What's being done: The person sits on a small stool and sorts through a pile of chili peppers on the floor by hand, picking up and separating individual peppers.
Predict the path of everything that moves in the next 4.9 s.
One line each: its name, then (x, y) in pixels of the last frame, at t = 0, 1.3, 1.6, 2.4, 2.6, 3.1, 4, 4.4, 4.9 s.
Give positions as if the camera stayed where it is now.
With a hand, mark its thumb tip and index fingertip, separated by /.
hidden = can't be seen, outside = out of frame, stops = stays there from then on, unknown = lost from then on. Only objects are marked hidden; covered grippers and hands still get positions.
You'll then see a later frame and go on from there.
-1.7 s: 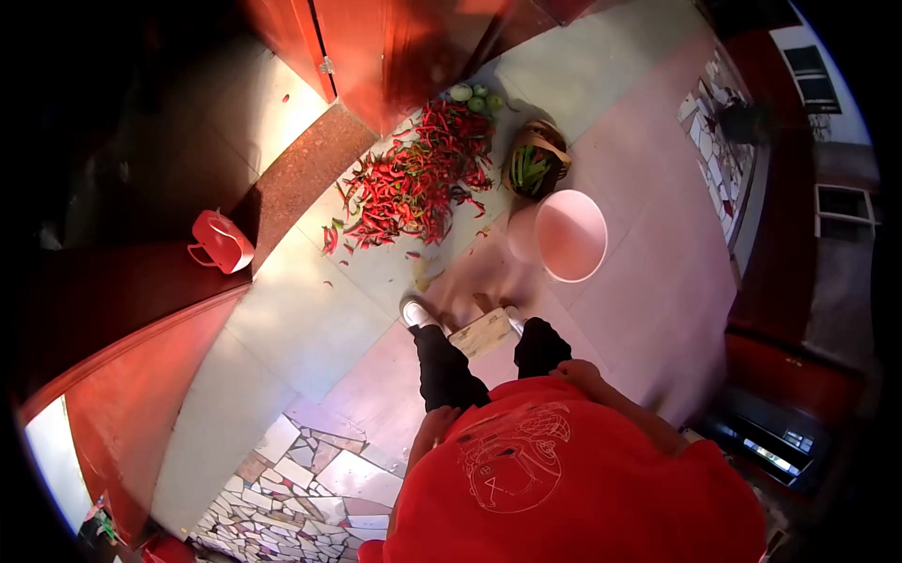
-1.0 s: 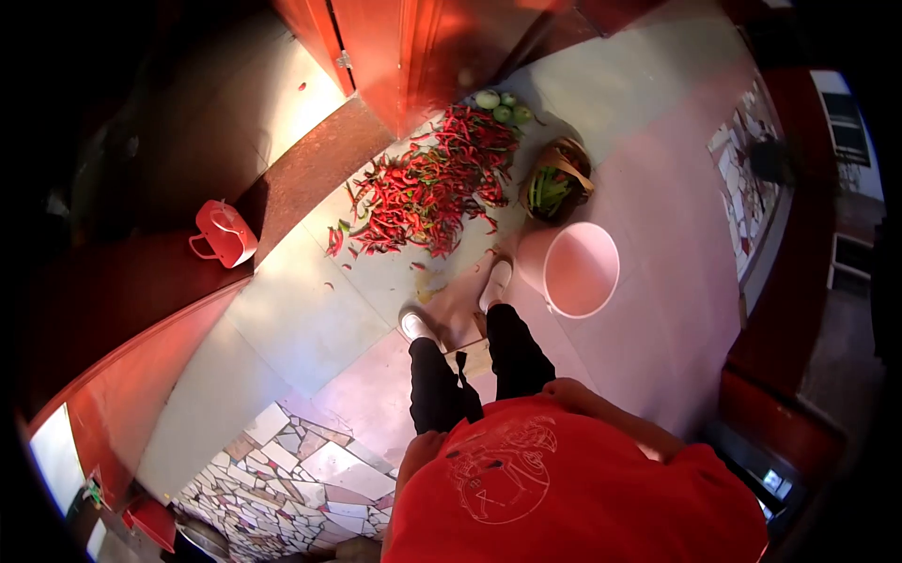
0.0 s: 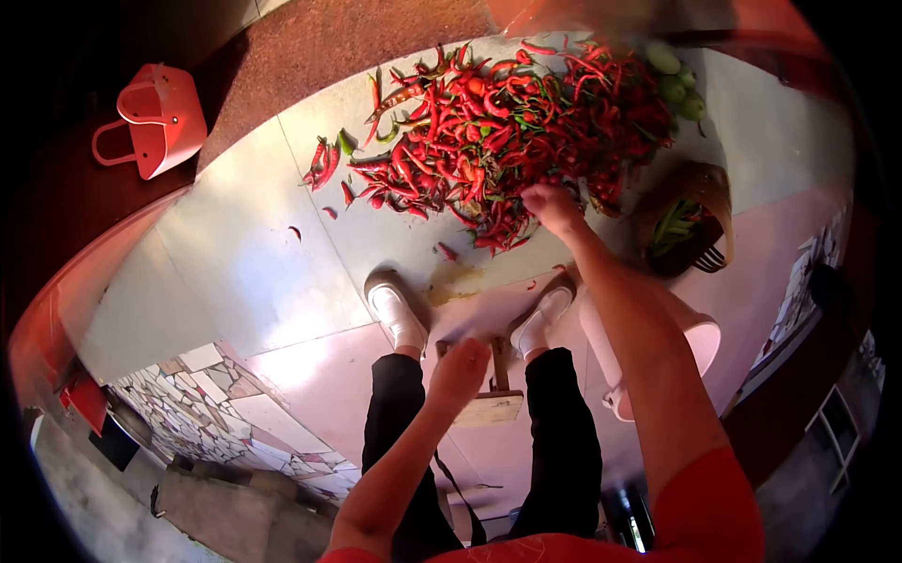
pink plastic bucket: (662, 345) (662, 345) (662, 345) (662, 345) (662, 345) (662, 342) (217, 326) (258, 324) (237, 285)
pair of red chili peppers: hidden hidden (472, 92) (695, 353) (639, 371) (628, 369) (628, 369) hidden hidden
left hand: (483, 350)/(480, 352) (488, 382)/(489, 344) (482, 370)/(480, 333) (535, 386)/(544, 355) (530, 379)/(534, 346) (502, 354)/(486, 328) (290, 474)/(275, 450) (310, 422)/(307, 402) (325, 424)/(338, 398)
right hand: (524, 200)/(522, 195) (488, 105)/(488, 90) (463, 117)/(479, 96) (681, 370)/(698, 349) (655, 394)/(676, 378) (629, 416)/(634, 401) (542, 550)/(605, 529) (662, 417)/(673, 399) (666, 317)/(651, 309)

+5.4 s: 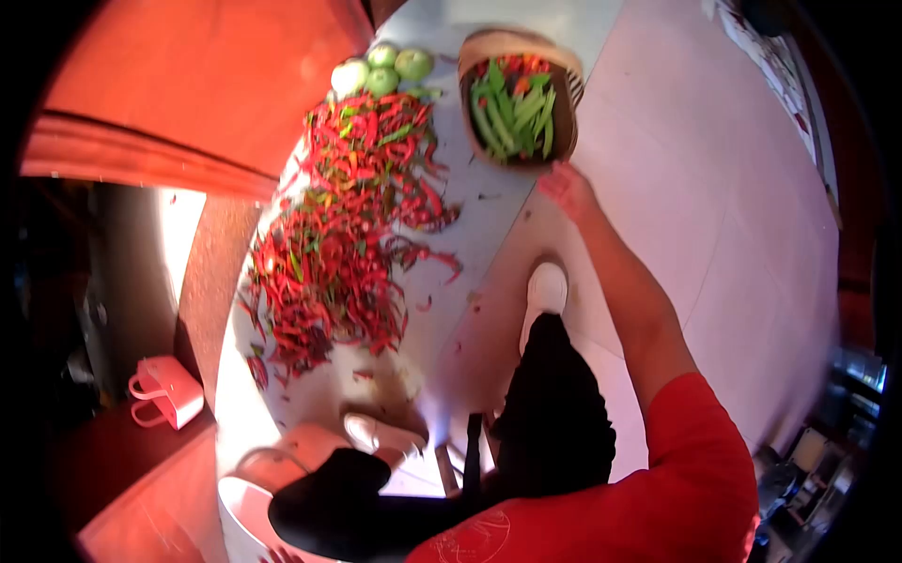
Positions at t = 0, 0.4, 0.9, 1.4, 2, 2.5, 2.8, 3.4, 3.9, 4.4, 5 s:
small wooden stool: (465, 457) (469, 453) (473, 447) (484, 403) (552, 319) (571, 300) (566, 349) (565, 295) (574, 293) (567, 296) (580, 289)
wicker basket of vegetables: (510, 96) (504, 71) stops

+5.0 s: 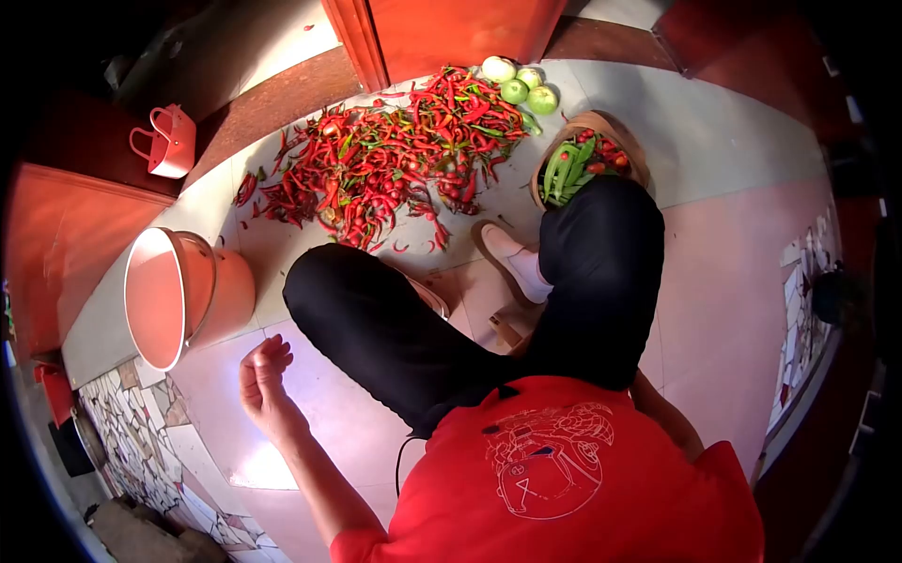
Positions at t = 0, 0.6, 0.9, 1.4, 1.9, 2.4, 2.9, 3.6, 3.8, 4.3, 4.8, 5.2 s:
pink plastic bucket: (183, 296) (183, 296) (183, 296) (183, 296) (220, 326) (218, 294) (231, 340) (274, 426) stops
handful of red chili peppers: hidden hidden hidden hidden hidden (367, 133) (356, 168) (349, 167) (362, 152) (362, 165) (372, 159) (358, 182)
dried brown pepper clump: hidden hidden hidden hidden (354, 194) (354, 194) (354, 194) (349, 187) (372, 171) (394, 209) stops
left hand: (257, 357)/(273, 347) outside (187, 561)/outside (205, 299)/(170, 274) (249, 364)/(233, 343) (301, 200)/(291, 187) (256, 337)/(239, 338) (263, 334)/(238, 324) (326, 248)/(318, 242) (386, 229)/(389, 231) (341, 206)/(357, 201) (329, 200)/(348, 190)
right hand: (587, 340)/(583, 339) (603, 306)/(598, 302) (585, 163)/(576, 157) (374, 141)/(369, 139) (355, 166)/(347, 160) (362, 143)/(362, 139) (358, 169)/(353, 165) (347, 176)/(347, 169) (353, 165)/(355, 160) (358, 172)/(360, 163) (356, 156)/(357, 154) (351, 182)/(351, 180)

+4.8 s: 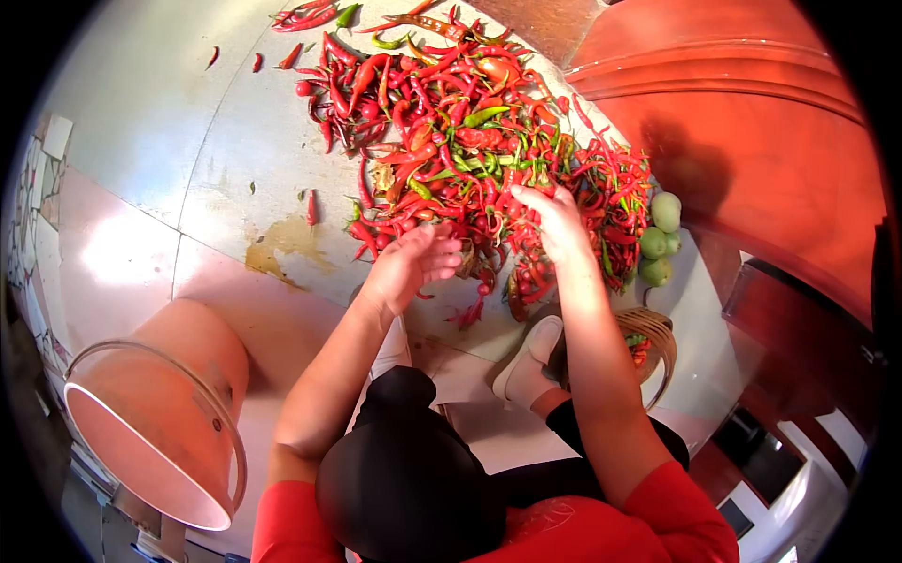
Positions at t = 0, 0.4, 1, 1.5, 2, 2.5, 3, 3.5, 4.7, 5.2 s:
handful of red chili peppers: (527, 218) (489, 240) (493, 225) (489, 234) (490, 242) (495, 255) (442, 279) (409, 288) (435, 278) (442, 290)
left hand: (428, 228)/(449, 231) (424, 214)/(458, 216) (457, 265)/(444, 247) (436, 241)/(440, 247) (439, 247)/(443, 257) (431, 273)/(431, 274) (419, 254)/(438, 248) (413, 262)/(430, 249) (426, 246)/(440, 228) (433, 255)/(455, 237)
right hand: (515, 189)/(514, 179) (481, 231)/(479, 218) (473, 225)/(488, 210) (475, 231)/(487, 216) (474, 240)/(481, 226) (490, 239)/(493, 230) (427, 296)/(447, 255) (484, 198)/(507, 191) (465, 283)/(460, 266) (477, 275)/(473, 259)

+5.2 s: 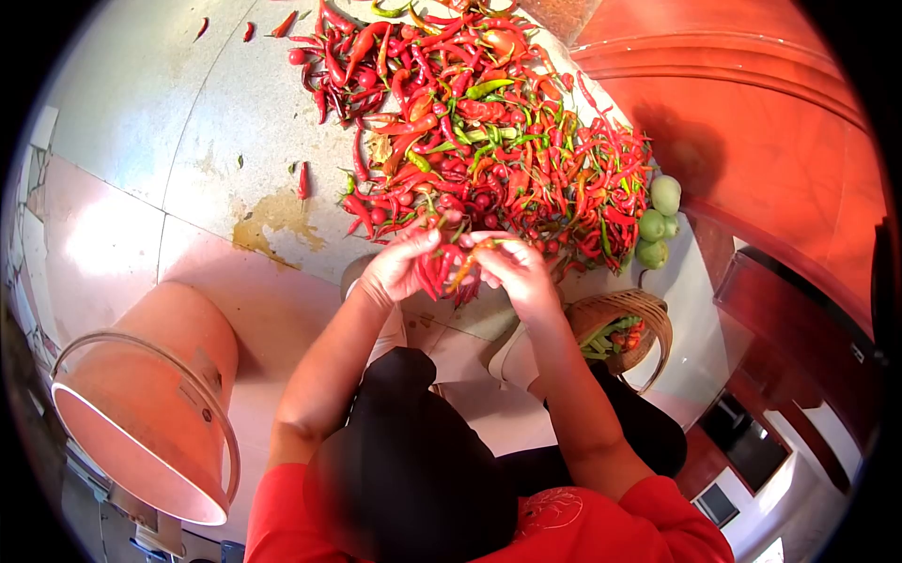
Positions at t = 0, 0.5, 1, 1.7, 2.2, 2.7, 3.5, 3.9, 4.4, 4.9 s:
handful of red chili peppers: (444, 267) (388, 262) (148, 520) hidden hidden hidden hidden hidden hidden hidden
small bunch of red chili peppers: hidden hidden hidden hidden (512, 254) (475, 295) (419, 289) (412, 290) (416, 288) (382, 270)
left hand: (436, 230)/(457, 212) (403, 271)/(401, 229) (130, 502)/(112, 498) (437, 265)/(441, 237) (455, 293)/(457, 280) (448, 238)/(463, 247) (427, 270)/(435, 257) (428, 270)/(427, 265) (428, 271)/(428, 264) (399, 260)/(397, 254)
right hand: (481, 251)/(476, 235) (494, 214)/(493, 200) (488, 200)/(497, 180) (458, 213)/(467, 201) (512, 224)/(512, 224) (466, 277)/(471, 272) (466, 221)/(462, 213) (467, 238)/(464, 225) (449, 244)/(454, 234) (449, 180)/(453, 158)

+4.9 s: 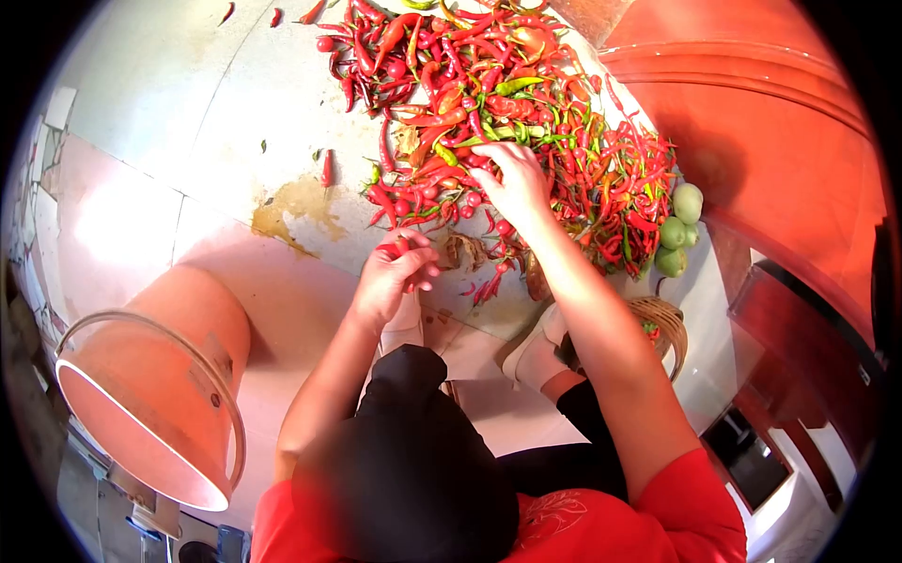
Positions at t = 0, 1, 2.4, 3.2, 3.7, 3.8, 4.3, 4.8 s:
bunch of long red chili peppers: hidden hidden (436, 243) (450, 259) (452, 262) (454, 266) (459, 284) (460, 302)
orange-red chili pepper: hidden hidden hidden (537, 188) (564, 228) (553, 239) (474, 293) (467, 314)
left hand: (423, 253)/(421, 246) (311, 344)/(309, 312) (413, 228)/(449, 221) (465, 251)/(465, 254) (467, 253)/(473, 249) (468, 260)/(479, 242) (475, 286)/(495, 264) (478, 306)/(486, 296)
right hand: (477, 175)/(482, 153) (451, 192)/(447, 181) (510, 192)/(514, 177) (524, 185)/(542, 188) (555, 231)/(554, 227) (545, 246)/(541, 242) (545, 213)/(544, 225) (589, 257)/(587, 254)

